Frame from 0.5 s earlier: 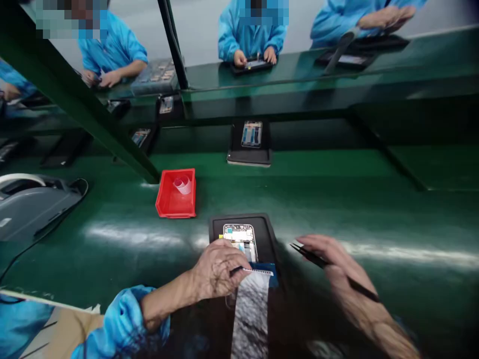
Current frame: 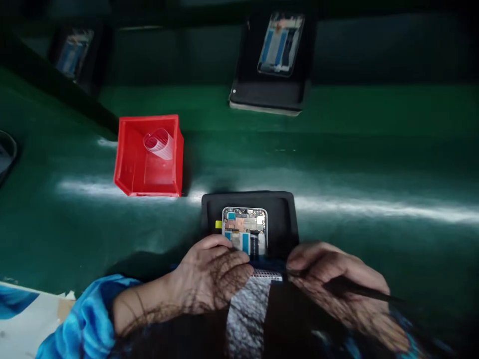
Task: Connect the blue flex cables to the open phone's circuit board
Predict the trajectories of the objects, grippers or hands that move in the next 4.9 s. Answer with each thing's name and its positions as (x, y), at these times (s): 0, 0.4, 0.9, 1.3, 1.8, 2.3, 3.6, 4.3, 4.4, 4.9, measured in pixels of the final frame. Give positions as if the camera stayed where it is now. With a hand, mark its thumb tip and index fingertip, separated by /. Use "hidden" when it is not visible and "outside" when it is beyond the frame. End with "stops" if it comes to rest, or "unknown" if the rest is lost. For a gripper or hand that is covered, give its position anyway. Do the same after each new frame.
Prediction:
black tweezers: (346, 286) (349, 285) (347, 282) (344, 286) (351, 278) (336, 242) (329, 241) stops
white backing strip with black dots: (248, 309) (250, 305) (251, 306) (250, 306) (249, 305) (250, 300) (246, 293) (246, 296) stops
right hand: (295, 277)/(308, 286) (307, 277)/(313, 286) (298, 275)/(313, 286) (303, 277)/(317, 296) (298, 275)/(320, 287) (284, 230)/(299, 238) (283, 233)/(296, 242) (286, 234)/(296, 246) (285, 233)/(297, 245) (280, 235)/(297, 244)

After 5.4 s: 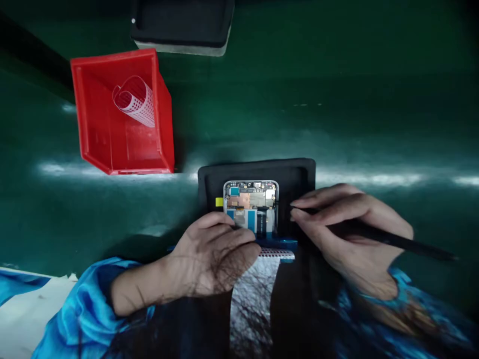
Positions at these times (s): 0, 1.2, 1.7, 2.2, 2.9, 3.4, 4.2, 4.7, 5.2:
black tweezers: (368, 231) hidden hidden hidden (328, 287) (345, 306) (373, 337) (364, 342) (369, 337)
white backing strip with black dots: (253, 297) (255, 306) (254, 313) (255, 322) (250, 312) (259, 326) (275, 346) (287, 352) outside
blue film strip: (269, 242) (269, 244) (267, 245) (272, 248) (268, 248) (272, 254) (243, 286) (240, 305) (239, 308)
left hand: (252, 251)/(257, 250) (252, 248)/(256, 252) (253, 247)/(255, 253) (259, 251)/(253, 254) (252, 252)/(259, 252) (265, 266)/(259, 262) (265, 285)/(287, 280) (256, 300)/(305, 303) (260, 311)/(306, 313)

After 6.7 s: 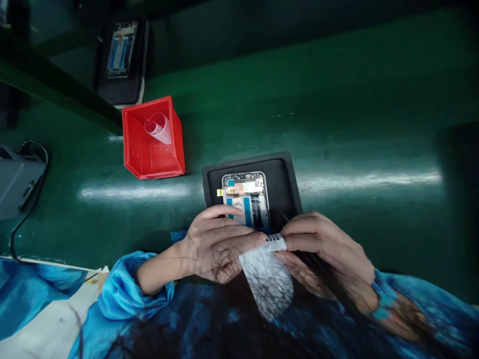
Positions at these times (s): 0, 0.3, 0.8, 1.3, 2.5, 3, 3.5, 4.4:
black tweezers: (323, 271) (323, 264) (317, 257) (312, 263) hidden (316, 259) (343, 236) (365, 243)
white backing strip with black dots: (268, 276) (271, 273) (266, 276) (264, 276) hidden (264, 278) (260, 271) (260, 269)
left hand: (242, 252)/(264, 241) (265, 259)/(265, 234) (259, 247)/(260, 239) (253, 245)/(259, 243) unknown
right hand: (281, 247)/(281, 250) (281, 241)/(278, 244) (279, 242)/(276, 237) (275, 241)/(268, 244) unknown

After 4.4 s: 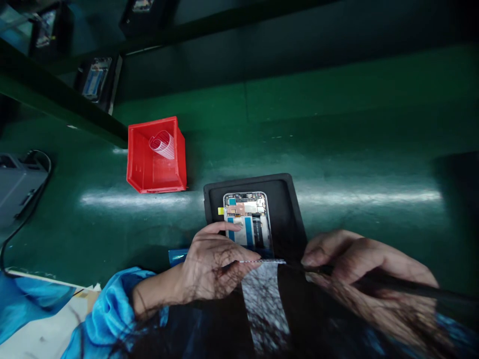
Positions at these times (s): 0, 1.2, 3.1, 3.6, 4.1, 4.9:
black tweezers: (374, 282) (318, 201) (355, 297) (357, 297) (359, 296) (399, 119)
white backing strip with black dots: (263, 299) hidden (244, 306) (217, 314) (207, 323) (221, 299)
blue film strip: (180, 256) hidden (249, 259) (247, 271) (244, 271) (258, 254)
open phone frame: (248, 223) (248, 223) (248, 223) (243, 226) (239, 230) (268, 70)
black foam tray: (254, 232) (254, 232) (254, 232) (252, 237) (249, 242) (281, 74)
right hand: (358, 275)/(336, 287) (270, 196)/(287, 202) (317, 275)/(313, 265) unknown

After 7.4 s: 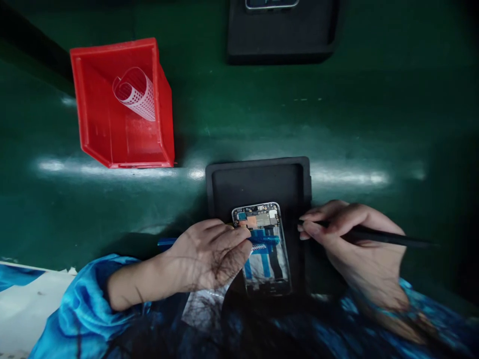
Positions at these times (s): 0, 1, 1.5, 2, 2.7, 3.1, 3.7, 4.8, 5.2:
black tweezers: (363, 233) (357, 248) (355, 249) (342, 294) (342, 276) (342, 277) (363, 254) (332, 223) (335, 228)
white backing strip with black dots: (210, 297) (213, 298) (212, 297) (216, 290) (216, 290) (216, 290) (214, 291) hidden hidden
right hand: (304, 227)/(331, 238) (297, 233)/(317, 250) (294, 234)/(315, 251) (291, 270)/(308, 292) (288, 261)/(309, 280) (288, 260)/(307, 281) (299, 243)/(328, 261) (283, 220)/(311, 223) (303, 221)/(309, 231)

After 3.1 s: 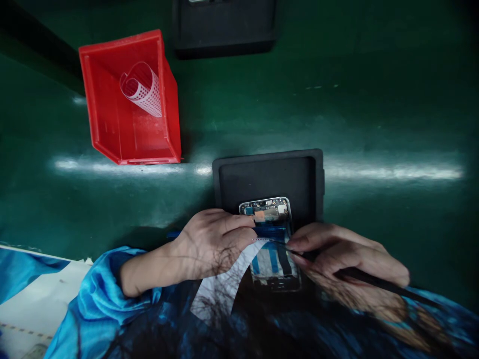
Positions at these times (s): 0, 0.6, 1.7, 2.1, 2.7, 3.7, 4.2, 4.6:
black tweezers: (356, 273) (380, 251) (346, 218) (349, 223) (355, 230) (352, 236) hidden hidden
white backing strip with black dots: (223, 282) (221, 283) hidden hidden hidden hidden (216, 294) (207, 337)
blue film strip: (269, 232) (270, 235) (264, 227) (266, 228) (266, 228) (267, 228) (271, 249) (279, 298)
left hand: (248, 238)/(253, 238) (249, 244)/(254, 240) (251, 236)/(255, 240) (250, 240)/(254, 244) (250, 239)/(254, 241) (250, 237)/(253, 240) (252, 244)/(256, 250) (260, 306)/(252, 276)
right hand: (297, 256)/(317, 276) (309, 239)/(340, 257) (292, 214)/(322, 218) (314, 216)/(320, 227) (305, 221)/(310, 228) (301, 223)/(306, 233) unknown

